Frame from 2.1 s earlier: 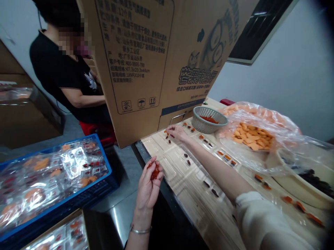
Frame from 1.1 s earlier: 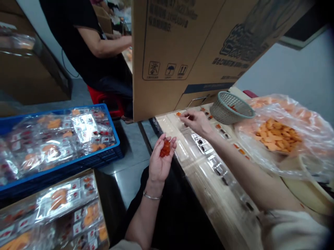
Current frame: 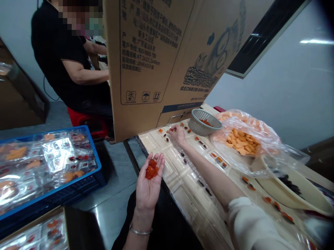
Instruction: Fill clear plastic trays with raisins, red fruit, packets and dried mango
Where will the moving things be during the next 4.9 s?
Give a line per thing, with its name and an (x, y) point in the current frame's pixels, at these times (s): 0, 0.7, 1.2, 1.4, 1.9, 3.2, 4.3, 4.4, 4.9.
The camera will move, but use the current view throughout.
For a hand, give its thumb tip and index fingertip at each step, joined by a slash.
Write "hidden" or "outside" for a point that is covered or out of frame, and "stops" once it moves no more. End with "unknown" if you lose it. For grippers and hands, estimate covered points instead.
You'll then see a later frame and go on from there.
handful of red fruit pieces: (152, 169) (154, 169) (162, 175) (172, 181) (186, 183) (168, 188) (199, 199) (198, 202) (177, 206)
red fruit piece: hidden hidden hidden hidden hidden hidden (228, 201) (231, 189) (206, 176)
left hand: (148, 163)/(150, 154) (150, 163)/(153, 153) (158, 166)/(162, 155) (170, 170)/(173, 159) (183, 172)/(188, 161) (167, 178)/(170, 166) (198, 187)/(202, 175) (196, 189)/(202, 179) (178, 194)/(182, 178)
right hand: (168, 131)/(171, 130) (174, 135)/(172, 135) (169, 173)/(162, 168) (180, 179)/(175, 178) (202, 183)/(199, 171) (190, 150)/(184, 146) (226, 200)/(220, 188) (229, 191)/(224, 181) (207, 175)/(206, 174)

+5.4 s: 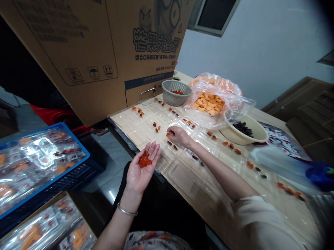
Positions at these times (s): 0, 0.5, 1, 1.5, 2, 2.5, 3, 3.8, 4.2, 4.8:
handful of red fruit pieces: (145, 160) (147, 161) (163, 158) (171, 157) (155, 168) (156, 166) (175, 169) (168, 182) (173, 178) (174, 172)
left hand: (144, 152)/(149, 142) (147, 152)/(152, 143) (160, 147)/(166, 139) (168, 148)/(175, 141) (155, 159)/(161, 150) (156, 157)/(162, 148) (175, 157)/(183, 148) (170, 173)/(178, 164) (175, 168)/(182, 159) (176, 163)/(181, 153)
right hand: (170, 135)/(167, 135) (169, 134)/(167, 136) (168, 157)/(160, 154) (177, 155)/(172, 152) (177, 142)/(173, 142) (179, 146)/(178, 147) (185, 175)/(181, 174) (201, 153)/(196, 152) (192, 148)/(190, 150) (204, 155)/(202, 157)

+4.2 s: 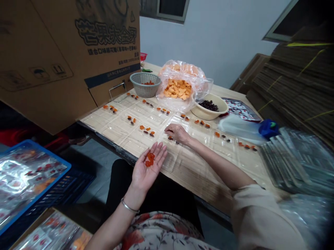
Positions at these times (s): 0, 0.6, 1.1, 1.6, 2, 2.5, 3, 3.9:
handful of red fruit pieces: (150, 160) (150, 154) (157, 151) (155, 153) (148, 158) (164, 156) hidden hidden
left hand: (149, 151)/(156, 142) (150, 146)/(155, 137) (155, 142)/(159, 139) (153, 141)/(160, 136) (147, 148)/(154, 140) (162, 141)/(173, 135) (168, 157)/(174, 150) (162, 155)/(168, 146)
right hand: (166, 132)/(165, 133) (178, 135)/(176, 137) (159, 149)/(154, 149) (161, 136)/(161, 134) (165, 132)/(163, 131) (165, 159)/(159, 160) (192, 141)/(190, 138) (197, 141)/(192, 139)

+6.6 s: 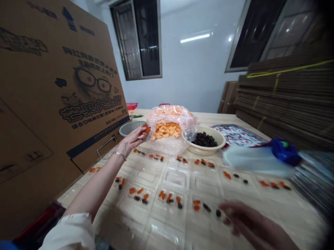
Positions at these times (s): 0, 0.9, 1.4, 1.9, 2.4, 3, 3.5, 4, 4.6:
handful of red fruit pieces: (147, 129) outside outside outside outside outside outside outside outside
left hand: (147, 130)/(143, 130) outside outside outside outside outside outside outside outside
right hand: (229, 217)/(219, 209) outside outside outside outside outside outside outside outside

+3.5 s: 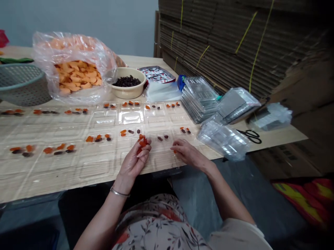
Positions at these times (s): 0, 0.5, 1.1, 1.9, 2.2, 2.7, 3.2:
handful of red fruit pieces: (142, 142) (140, 146) (144, 147) (132, 146) (133, 146) (137, 147) hidden
left hand: (142, 141)/(142, 139) (141, 145)/(140, 142) (146, 146)/(145, 143) (137, 149)/(135, 146) (138, 149)/(135, 146) (143, 148)/(142, 145) (150, 148)/(149, 146)
right hand: (177, 152)/(169, 152) (175, 155)/(171, 156) (157, 140)/(153, 137) (163, 134)/(163, 137) (164, 135)/(163, 137) (154, 137)/(153, 138) (143, 146)/(139, 147)

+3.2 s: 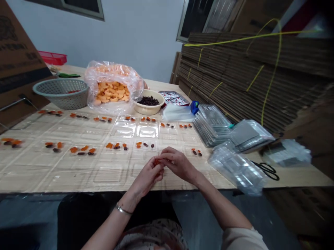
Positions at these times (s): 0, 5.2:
left hand: (166, 164)/(164, 162) (174, 95)/(173, 92)

